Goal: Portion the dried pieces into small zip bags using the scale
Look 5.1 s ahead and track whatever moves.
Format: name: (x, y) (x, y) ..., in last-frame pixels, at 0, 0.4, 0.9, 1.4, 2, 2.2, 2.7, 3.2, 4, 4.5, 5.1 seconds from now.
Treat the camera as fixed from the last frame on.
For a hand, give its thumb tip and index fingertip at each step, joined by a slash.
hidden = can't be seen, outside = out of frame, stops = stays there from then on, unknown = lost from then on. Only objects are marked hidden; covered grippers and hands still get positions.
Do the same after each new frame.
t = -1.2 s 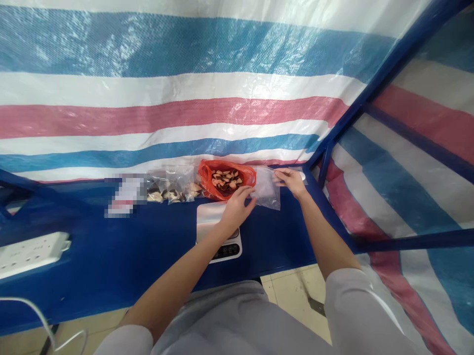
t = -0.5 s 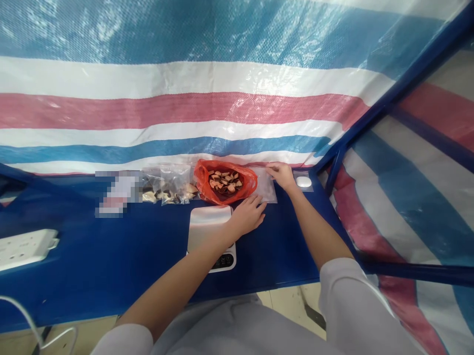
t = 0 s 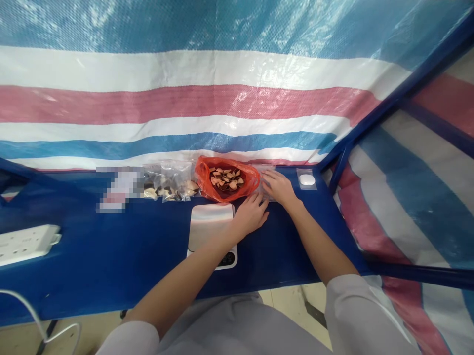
left hand: (267, 212)/(267, 200) (268, 214)/(265, 199) (271, 211)/(267, 199) (248, 221)/(250, 211) (181, 219)/(183, 203) (184, 223)/(186, 206) (186, 222)/(187, 204) (186, 221)/(187, 204) (179, 204)/(184, 190) (178, 199)/(189, 188) (172, 196)/(179, 188)
right hand: (263, 180)/(259, 176) (259, 183)/(254, 176) (267, 181)/(262, 176) (260, 203)/(255, 199) (245, 212)/(244, 202) stops

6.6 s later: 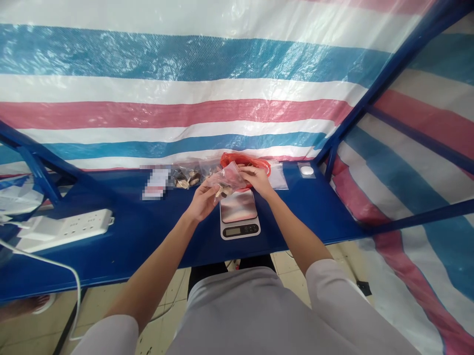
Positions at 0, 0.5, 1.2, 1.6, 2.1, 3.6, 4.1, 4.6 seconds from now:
left hand: (219, 186)/(219, 176) (204, 184)/(198, 180) (230, 166)/(228, 178) (231, 169)/(227, 177) (232, 173)/(229, 178) (234, 179)/(229, 183) (231, 182)/(228, 185) (230, 182)/(226, 185)
right hand: (238, 173)/(234, 170) (237, 175)/(235, 173) (231, 178)/(228, 177) (232, 178)/(230, 177) (229, 180)/(229, 181) (231, 182)/(231, 185) (230, 184)/(230, 186) (233, 180)/(233, 185)

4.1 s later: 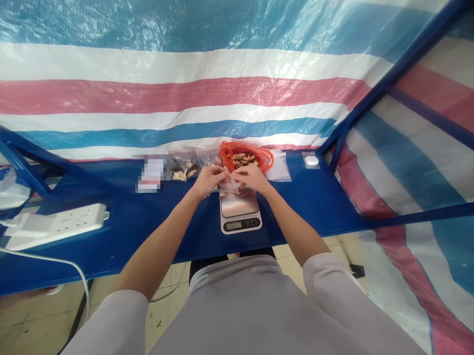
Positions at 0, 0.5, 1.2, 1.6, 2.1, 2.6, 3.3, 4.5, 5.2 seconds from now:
clear zip bag of dried pieces: (228, 182) (228, 182) (228, 183) (226, 181) (225, 180) (223, 180) (227, 168) (238, 151) (240, 144)
left hand: (231, 174)/(228, 177) (230, 174)/(225, 178) (230, 175)/(227, 178) (223, 171)/(219, 176) (227, 168)/(224, 175) (216, 173)/(212, 174) (225, 183)/(231, 169) (227, 157)/(221, 158) (226, 138)/(227, 142)
right hand: (230, 176)/(229, 178) (233, 173)/(233, 178) (232, 173)/(231, 177) (234, 170)/(235, 174) (230, 172)/(230, 178) (235, 171)/(232, 174) (233, 156)/(231, 159) (251, 146)/(249, 150) (255, 141)/(252, 143)

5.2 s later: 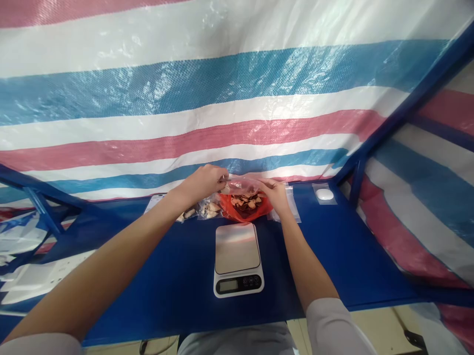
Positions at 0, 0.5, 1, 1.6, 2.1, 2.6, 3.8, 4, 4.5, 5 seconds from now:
clear zip bag of dried pieces: (239, 185) (239, 186) (238, 187) (234, 184) (229, 185) (230, 181) (229, 187) stops
left hand: (223, 182)/(225, 185) (228, 176)/(227, 179) (231, 173)/(228, 178) (223, 176)/(222, 179) (219, 173)/(218, 176) (219, 170)/(220, 174) (220, 176)/(220, 178) (219, 175)/(218, 178) (226, 179)/(225, 181) (223, 176)/(223, 178)
right hand: (256, 182)/(254, 181) (254, 186)/(251, 187) (252, 190)/(249, 191) (249, 190)/(247, 191) (241, 192)/(238, 192) (242, 190)/(239, 192) (245, 190)/(243, 195) (246, 190)/(245, 192) (249, 193)/(249, 194) (246, 191)/(247, 195)

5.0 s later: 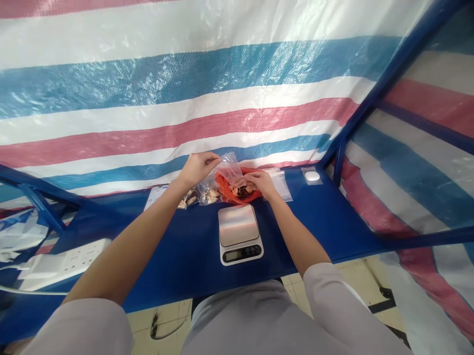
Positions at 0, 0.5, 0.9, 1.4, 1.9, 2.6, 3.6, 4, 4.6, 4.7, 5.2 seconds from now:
clear zip bag of dried pieces: (230, 171) (236, 170) (242, 176) (247, 178) (264, 187) (283, 185) (279, 180) (279, 180) (277, 180) (276, 180) (278, 184)
left hand: (222, 159)/(221, 162) (221, 164)/(220, 167) (229, 171)/(227, 174) (233, 178)/(230, 179) (260, 187)/(257, 190) (274, 192)/(273, 188) (278, 197)/(281, 194) (279, 197)/(279, 195) (285, 204)/(279, 194) (285, 204)/(279, 193) (289, 208)/(285, 198)
right hand: (243, 174)/(244, 178) (255, 175)/(254, 177) (258, 180)/(259, 179) (265, 182)/(266, 178) (275, 178)/(275, 171) (289, 170)/(291, 171) (278, 170)/(276, 167) (283, 176)/(278, 171) (274, 183)/(268, 178) (274, 182)/(268, 178) (285, 185)/(279, 181)

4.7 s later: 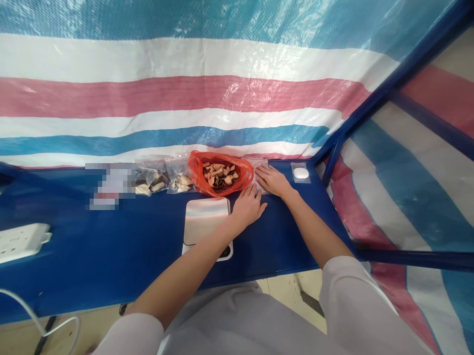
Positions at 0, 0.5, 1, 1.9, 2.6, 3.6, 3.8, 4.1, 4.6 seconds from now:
left hand: (266, 203)/(260, 190) (268, 210)/(266, 197) (227, 214)/(229, 201) (178, 217)/(176, 201) (170, 209)/(169, 194) (155, 191)/(163, 177) (151, 194)/(162, 178) (144, 190)/(156, 183) (141, 190)/(152, 189)
right hand: (257, 178)/(252, 172) (268, 183)/(262, 177) (253, 203)/(248, 196) (240, 209)/(243, 195) (241, 207)/(242, 195) (243, 197)/(243, 187) stops

